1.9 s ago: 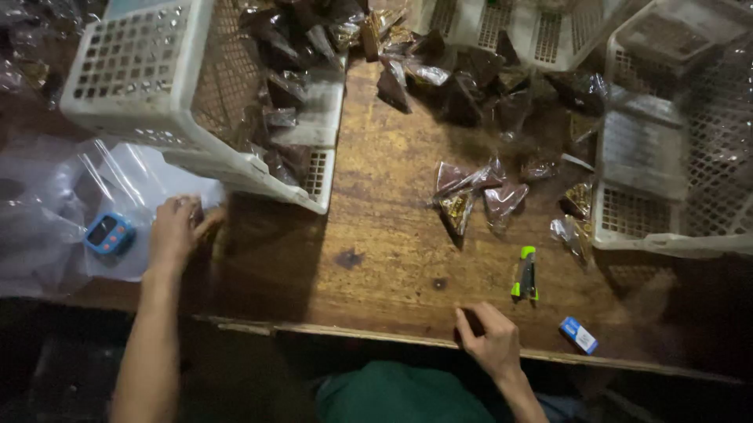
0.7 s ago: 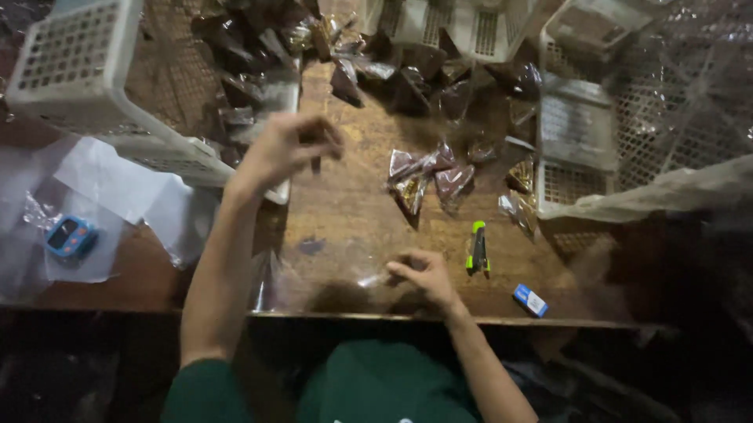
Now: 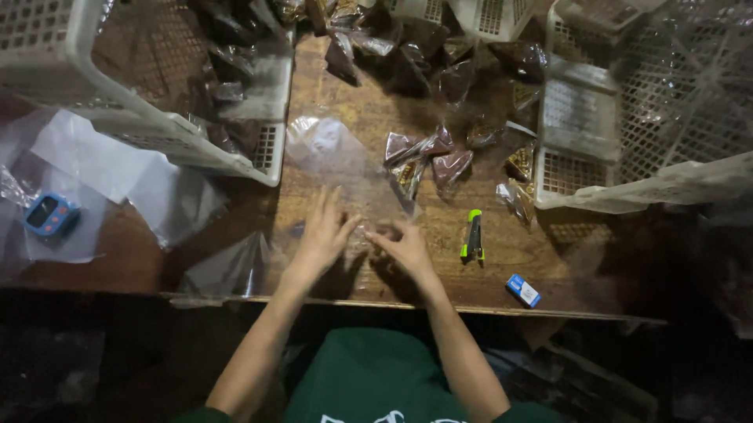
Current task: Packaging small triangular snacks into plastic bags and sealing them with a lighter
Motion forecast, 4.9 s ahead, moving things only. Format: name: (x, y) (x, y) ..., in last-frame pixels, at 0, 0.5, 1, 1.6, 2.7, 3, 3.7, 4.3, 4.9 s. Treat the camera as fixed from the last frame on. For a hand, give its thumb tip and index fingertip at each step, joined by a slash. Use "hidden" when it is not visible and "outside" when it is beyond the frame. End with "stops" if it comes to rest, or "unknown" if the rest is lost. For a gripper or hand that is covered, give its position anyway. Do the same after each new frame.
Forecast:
golden triangular wrapped snack: (407, 180) (407, 180) (468, 235) (456, 204) (470, 268) (478, 272) (392, 243) (386, 225) (367, 213)
brown triangular wrapped snack: (400, 147) (408, 150) (419, 178) (446, 200) hidden hidden hidden hidden hidden
left hand: (362, 220)/(344, 190) (397, 168)/(404, 139) (425, 194)/(420, 161) (434, 200)/(436, 188) (399, 247)/(397, 223) (404, 241)/(404, 214) (378, 238)/(380, 227) (388, 251)/(378, 260) (394, 263)/(383, 273)
right hand: (366, 238)/(377, 226) (447, 243)/(457, 232) (467, 231)/(463, 233) (467, 208)/(468, 194) (460, 282)/(459, 253) (468, 296)/(466, 272) (394, 256)/(387, 239) (392, 226)/(393, 229) (390, 224)/(385, 205)

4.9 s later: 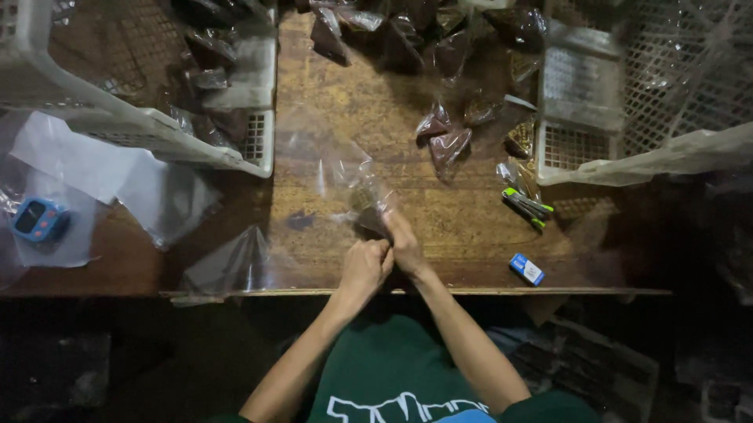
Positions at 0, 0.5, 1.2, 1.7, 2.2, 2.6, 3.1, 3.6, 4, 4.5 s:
clear plastic bag: (341, 182) (342, 184) (365, 192) (365, 192) (365, 192) (365, 192) (365, 192) (346, 186) (342, 184) (345, 162)
golden triangular wrapped snack: (364, 202) (355, 198) (354, 197) (354, 196) (354, 196) (354, 196) (354, 196) (348, 196) (349, 190) (361, 179)
brown triangular wrapped snack: (328, 39) (328, 39) (328, 39) (375, 84) (368, 83) stops
golden triangular wrapped snack: hidden hidden hidden hidden (453, 233) (457, 212) (461, 216) (463, 228) (414, 237) (375, 214)
brown triangular wrapped snack: hidden hidden hidden hidden (372, 140) (403, 164) (453, 199) hidden hidden hidden
left hand: (393, 250)/(383, 260) (382, 250)/(373, 259) (432, 68)/(416, 35) (387, 134)/(409, 74) (382, 137)/(382, 101) (435, 168)/(410, 158) (436, 185)/(451, 182) (414, 242)/(392, 189) (397, 226)/(394, 205) (381, 243)/(386, 185)
right hand: (388, 212)/(382, 192) (375, 232)/(372, 217) (482, 256)/(478, 248) (459, 252)/(455, 250) (457, 212)/(453, 202) (449, 224)/(459, 205) (467, 218)/(474, 206) (457, 240)/(464, 208) (399, 255)/(414, 203) (377, 206)/(377, 209)

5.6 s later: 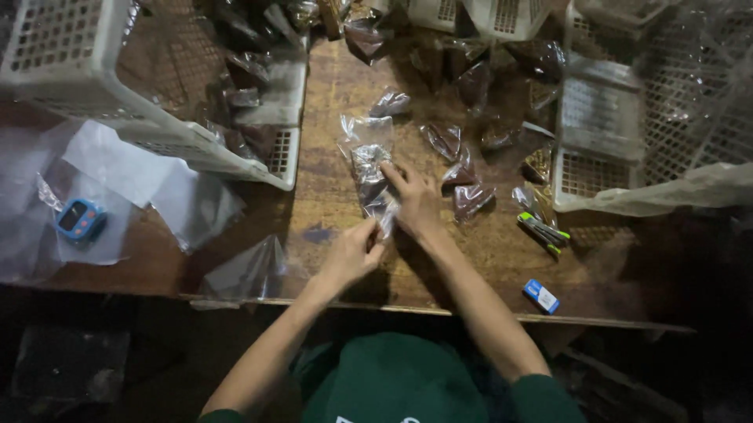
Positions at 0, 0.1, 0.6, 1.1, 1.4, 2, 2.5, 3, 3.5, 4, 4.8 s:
clear plastic bag: (371, 174) (375, 170) (391, 169) (391, 169) (391, 169) (391, 169) (391, 169) (391, 169) (374, 171) (372, 174) (375, 180)
golden triangular wrapped snack: hidden hidden hidden hidden hidden (518, 237) (524, 235) (486, 211) (452, 248) (387, 232) (393, 210)
brown triangular wrapped snack: hidden hidden hidden hidden hidden (481, 102) (451, 114) (438, 206) hidden hidden hidden
left hand: (381, 241)/(380, 229) (382, 200)/(371, 191) (324, 78)/(297, 72) (443, 52)/(416, 35) (477, 123)/(487, 99) (495, 117)/(494, 88) (463, 130)/(462, 104) (438, 240)/(428, 220) (383, 230)/(384, 219) (381, 223)/(380, 219) (393, 256)/(385, 261)
right hand: (386, 198)/(379, 163) (393, 214)/(388, 178) (477, 280)/(474, 273) (481, 271)/(477, 267) (474, 276)/(472, 273) (485, 247)/(488, 233) (484, 245)/(485, 237) (450, 213)/(457, 193) (448, 279)/(465, 230) (390, 260)/(379, 239) (396, 228)/(399, 214)

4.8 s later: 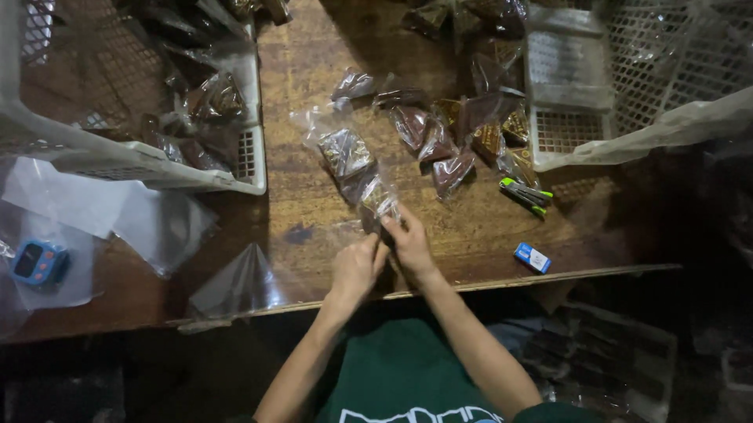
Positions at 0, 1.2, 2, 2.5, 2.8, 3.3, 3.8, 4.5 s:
brown triangular wrapped snack: (408, 125) (416, 129) (427, 132) (431, 207) hidden hidden hidden hidden
golden triangular wrapped snack: (379, 202) (422, 207) (422, 207) (422, 207) hidden hidden hidden hidden
golden triangular wrapped snack: hidden hidden (468, 210) (451, 207) (430, 235) (453, 236) (424, 249) (388, 220)
left hand: (383, 244)/(376, 250) (422, 148)/(424, 120) (444, 150)/(423, 116) (432, 183)/(462, 157) (412, 185)/(427, 164) (395, 228)/(393, 191) (382, 243)/(391, 196) (391, 232)/(386, 188)
right hand: (382, 215)/(382, 201) (465, 227)/(462, 213) (470, 228)/(476, 212) (453, 208)/(450, 182) (450, 241)/(449, 206) (457, 256)/(449, 231) (417, 266)/(417, 218) (393, 199)/(383, 192)

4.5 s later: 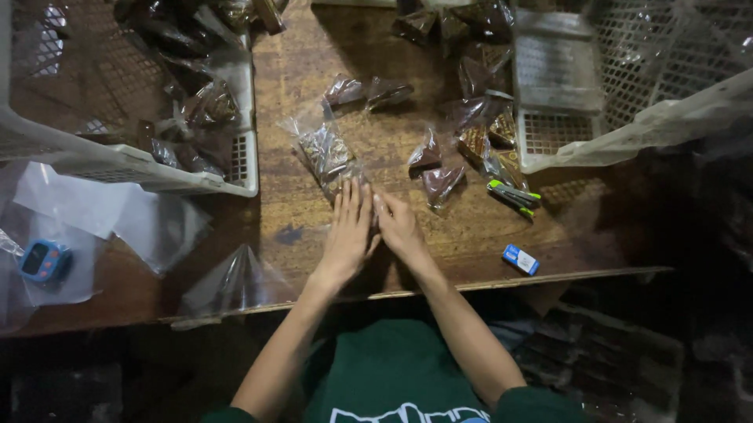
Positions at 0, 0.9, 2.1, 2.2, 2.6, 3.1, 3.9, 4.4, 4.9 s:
clear plastic bag: (334, 167) (341, 172) (322, 174) stops
brown triangular wrapped snack: (469, 114) (469, 114) (469, 114) (469, 114) (471, 115) (500, 207) (454, 186) (406, 199) (411, 230)
golden triangular wrapped snack: (473, 143) (473, 143) (473, 143) (473, 143) (473, 143) (481, 140) (440, 192) (397, 212) hidden
left hand: (378, 233)/(370, 189) (334, 212)/(339, 199) (371, 249)/(385, 217) (414, 222)/(419, 202) (460, 134)/(472, 96) (506, 157)/(498, 118) (435, 187)/(442, 170) (382, 227)/(394, 203) (354, 244)/(350, 232)
right hand: (378, 200)/(370, 193) (372, 254)/(387, 267) (437, 254)/(433, 250) (460, 251)/(454, 251) (484, 243)/(477, 245) (494, 209)/(498, 202) (457, 208)/(457, 179) (410, 213)/(416, 180) (411, 259)/(408, 205)

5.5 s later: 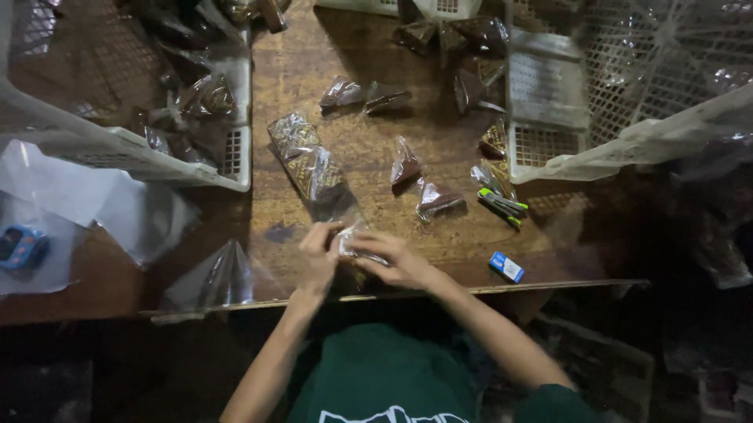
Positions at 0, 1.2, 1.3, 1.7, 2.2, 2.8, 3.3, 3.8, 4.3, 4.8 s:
clear plastic bag: (315, 176) (313, 183) (314, 178) (310, 180) (308, 194) (376, 224) (357, 219) (371, 190) (355, 210) (352, 219)
brown triangular wrapped snack: (359, 246) (333, 223) (334, 218) (334, 219) (344, 219) hidden hidden hidden hidden hidden
left hand: (343, 238)/(346, 228) (341, 256)/(340, 256) (341, 257)/(340, 257) (345, 259)/(340, 260) (370, 271)/(370, 257) (386, 233)/(390, 207) (376, 224)/(368, 201) (378, 186)/(373, 163) (349, 251)/(349, 263) (346, 282)/(335, 259)
right hand: (357, 262)/(347, 247) (343, 227)/(349, 203) (344, 227)/(345, 205) (340, 238)/(346, 231) (357, 215)/(352, 203) (450, 191)/(450, 127) (403, 208)/(394, 204) (342, 150)/(355, 127) (351, 253)/(344, 239) (350, 274)/(352, 271)

